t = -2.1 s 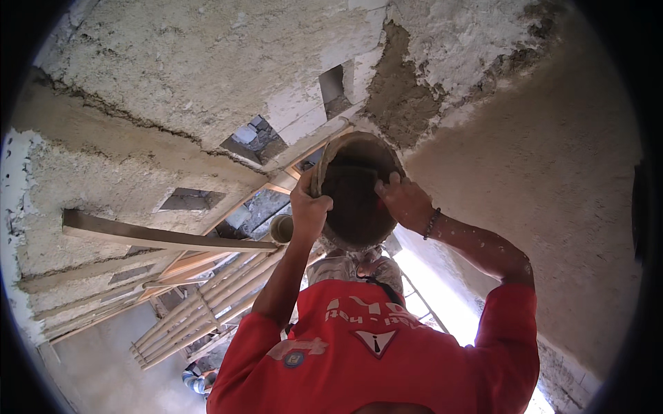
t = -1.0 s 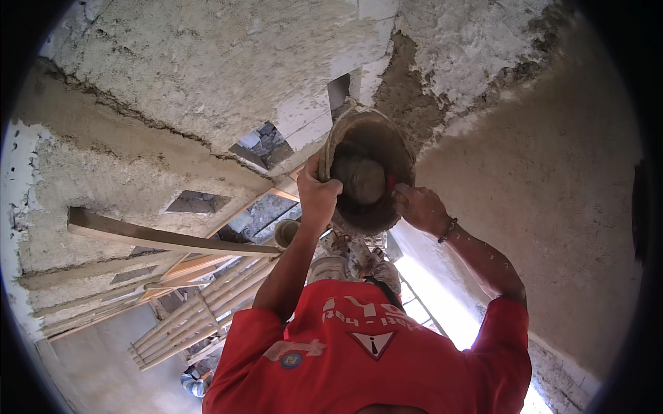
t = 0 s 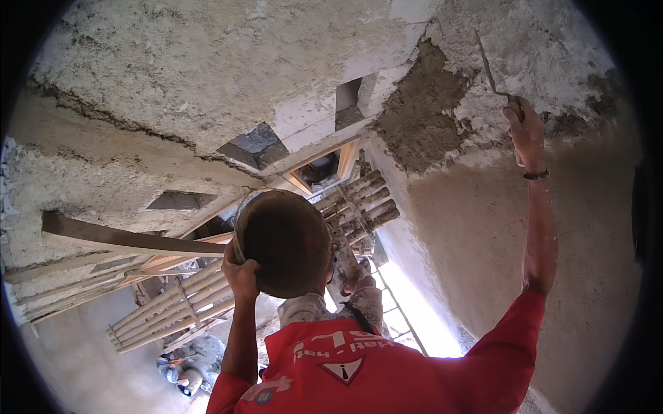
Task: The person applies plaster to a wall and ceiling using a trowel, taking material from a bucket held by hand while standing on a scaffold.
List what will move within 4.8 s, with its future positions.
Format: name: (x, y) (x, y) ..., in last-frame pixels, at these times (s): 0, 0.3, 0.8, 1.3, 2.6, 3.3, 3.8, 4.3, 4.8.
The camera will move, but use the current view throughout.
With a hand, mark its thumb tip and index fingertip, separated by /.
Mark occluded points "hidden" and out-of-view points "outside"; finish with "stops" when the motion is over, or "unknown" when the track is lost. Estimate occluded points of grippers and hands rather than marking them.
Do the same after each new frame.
mortar-coated plastic bucket: (283, 243) (306, 235) (345, 216) (353, 225) (365, 224) (388, 221) (400, 217) (371, 203) (360, 177)
steel trowel with wooden handle: (493, 83) (381, 197) (359, 217) (344, 231) (371, 230) (400, 225) (406, 223) (356, 222) (370, 192)
left hand: (254, 262)/(244, 237) (278, 252)/(270, 224) (299, 230)/(298, 190) (308, 230)/(313, 187) (327, 232)/(330, 193) (351, 229)/(355, 192) (368, 225)/(377, 183) (333, 218)/(333, 183) (319, 194)/(315, 158)
right hand: (504, 111)/(505, 106) (416, 224)/(414, 212) (379, 241)/(370, 223) (366, 253)/(362, 239) (356, 253)/(359, 248) (398, 258)/(402, 245) (417, 240)/(419, 234) (375, 246)/(376, 229) (393, 225)/(397, 209)

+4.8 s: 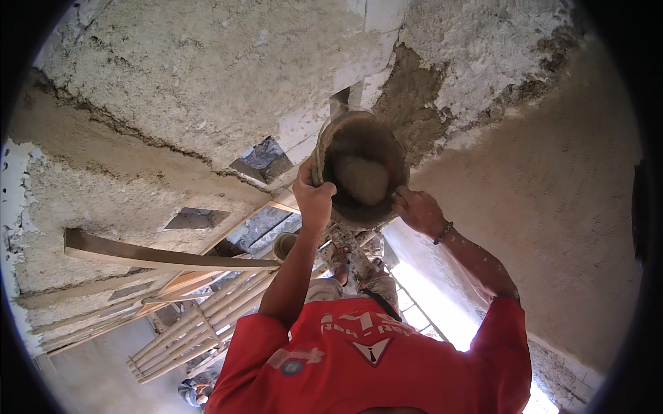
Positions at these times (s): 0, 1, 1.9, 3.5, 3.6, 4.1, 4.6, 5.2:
mortar-coated plastic bucket: (360, 170) (299, 223) (337, 181) (357, 178) (358, 179) (353, 168) (359, 168) (343, 156)
steel trowel with wooden handle: (371, 184) (458, 45) (352, 191) (372, 187) (377, 163) (380, 137) (370, 193) (354, 166)
left hand: (328, 189)/(321, 160) (274, 242)/(265, 222) (302, 200)/(296, 170) (321, 185)/(321, 153) (326, 185)/(326, 153) (331, 182)/(329, 144) (341, 179)/(341, 138) (309, 174)/(299, 148)
right hand: (395, 209)/(397, 196) (476, 75)/(478, 69) (373, 210)/(363, 196) (395, 205)/(386, 187) (393, 190)/(386, 173) (397, 167)/(398, 154) (390, 205)/(387, 196) (386, 195)/(384, 180)

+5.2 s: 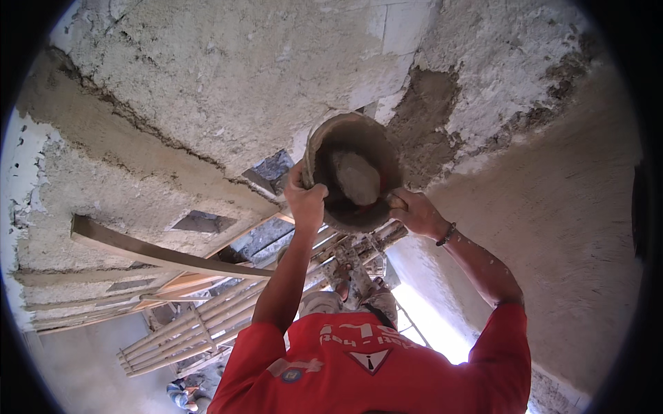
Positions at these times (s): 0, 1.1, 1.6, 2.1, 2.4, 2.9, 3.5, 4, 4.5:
mortar-coated plastic bucket: (354, 173) (315, 212) (349, 185) (362, 187) (360, 189) (369, 189) (363, 180) (357, 185) (315, 189)
steel trowel with wooden handle: (364, 183) (469, 128) (363, 175) (377, 176) (372, 185) (381, 196) (379, 172) (355, 214) (377, 167)
left hand: (320, 188)/(313, 161) (286, 228)/(278, 208) (316, 204)/(307, 178) (327, 201)/(325, 171) (330, 201)/(325, 173) (345, 206)/(341, 174) (342, 202)/(349, 168) (329, 194)/(330, 162) (286, 206)/(277, 183)
right hand: (392, 214)/(392, 199) (458, 123)/(458, 120) (385, 205)/(376, 192) (400, 201)/(393, 189) (393, 211)/(392, 202) (390, 213)/(389, 197) (396, 204)/(397, 198) (376, 231)/(369, 225) (410, 194)/(403, 180)

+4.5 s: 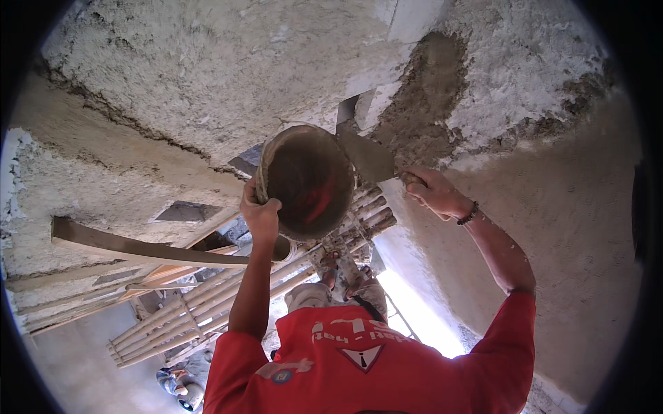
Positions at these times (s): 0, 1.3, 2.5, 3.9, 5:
mortar-coated plastic bucket: (307, 183) (298, 239) (307, 246) (355, 178) (376, 180)
steel trowel with wooden handle: (375, 162) (437, 82) (425, 82) (382, 199) (385, 206)
left hand: (275, 202)/(266, 176) (272, 256)/(264, 237) (281, 258)/(272, 237) (318, 183)/(320, 150) (344, 186)/(340, 153)
right hand: (409, 193)/(402, 177) (439, 103)/(442, 98) (457, 116)/(451, 91) (404, 210)/(394, 197) (397, 220)/(399, 216)

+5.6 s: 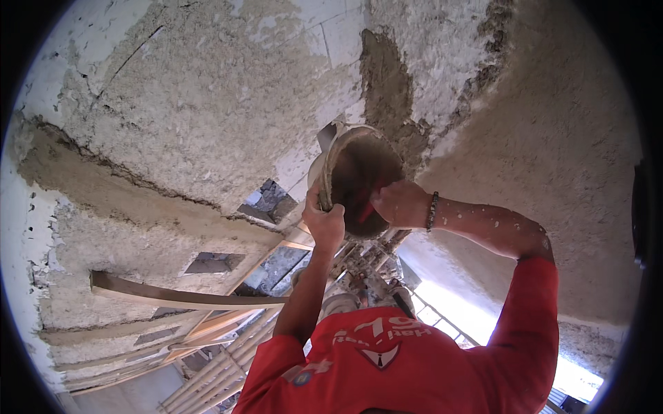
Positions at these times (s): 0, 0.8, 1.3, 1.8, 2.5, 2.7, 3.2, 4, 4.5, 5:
mortar-coated plastic bucket: (359, 181) (361, 174) (365, 172) (360, 169) (360, 169) (347, 167) (308, 204) (293, 246) (303, 271) (328, 346)
steel trowel with wooden handle: (373, 193) (385, 203) (389, 187) (362, 186) (364, 198) (354, 208) (353, 170) (416, 69) (412, 239) (420, 244)
left hand: (335, 204)/(325, 180) (339, 197)/(327, 172) (338, 200)/(328, 168) (330, 198)/(325, 165) (327, 193)/(320, 157) (321, 186)/(310, 158) (282, 223)/(269, 210) (273, 264)/(261, 260) (294, 299)/(284, 301) (340, 365)/(340, 370)
right hand: (384, 211)/(385, 211) (398, 216)/(392, 203) (410, 200)/(403, 188) (407, 203)/(395, 186) (390, 204)/(381, 193) (382, 215)/(373, 207) (398, 193)/(392, 167) (424, 73)/(425, 71) (430, 240)/(429, 238) (438, 238)/(441, 235)

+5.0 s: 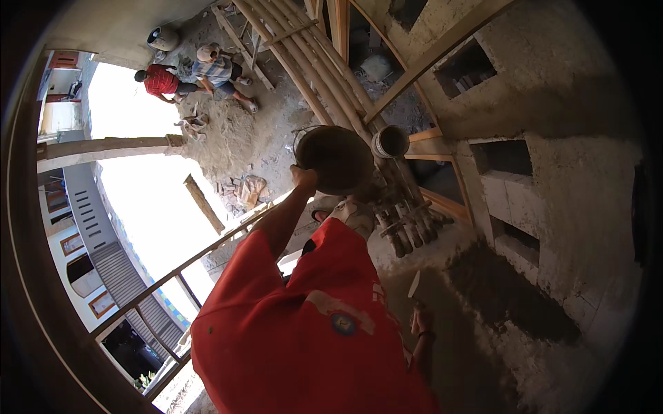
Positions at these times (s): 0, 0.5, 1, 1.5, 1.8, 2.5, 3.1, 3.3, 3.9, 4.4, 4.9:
mortar-coated plastic bucket: (334, 159) (259, 202) (263, 204) (245, 203) (234, 221) (203, 234) (109, 179) (194, 141) stops
steel trowel with wooden handle: (414, 288) (434, 276) (419, 277) (416, 290) (419, 287) hidden hidden hidden hidden hidden hidden
left hand: (312, 173)/(301, 168) (251, 218)/(242, 222) (255, 237)/(247, 230) (232, 232)/(224, 228) (231, 253)/(224, 247) (217, 256)/(210, 256) (155, 189)/(142, 192) (227, 226)/(215, 221) (249, 259)/(245, 257) (257, 228)/(253, 225) (297, 182)/(294, 173)
right hand: (414, 308)/(413, 309) (435, 277)/(444, 272) (424, 296)/(425, 295) (415, 307)/(415, 308) (419, 305)/(421, 306) (397, 265)/(401, 259) (380, 276)/(387, 270) (388, 295)/(392, 285) (404, 275)/(401, 258) (383, 287)/(388, 281) (350, 310)/(351, 314)

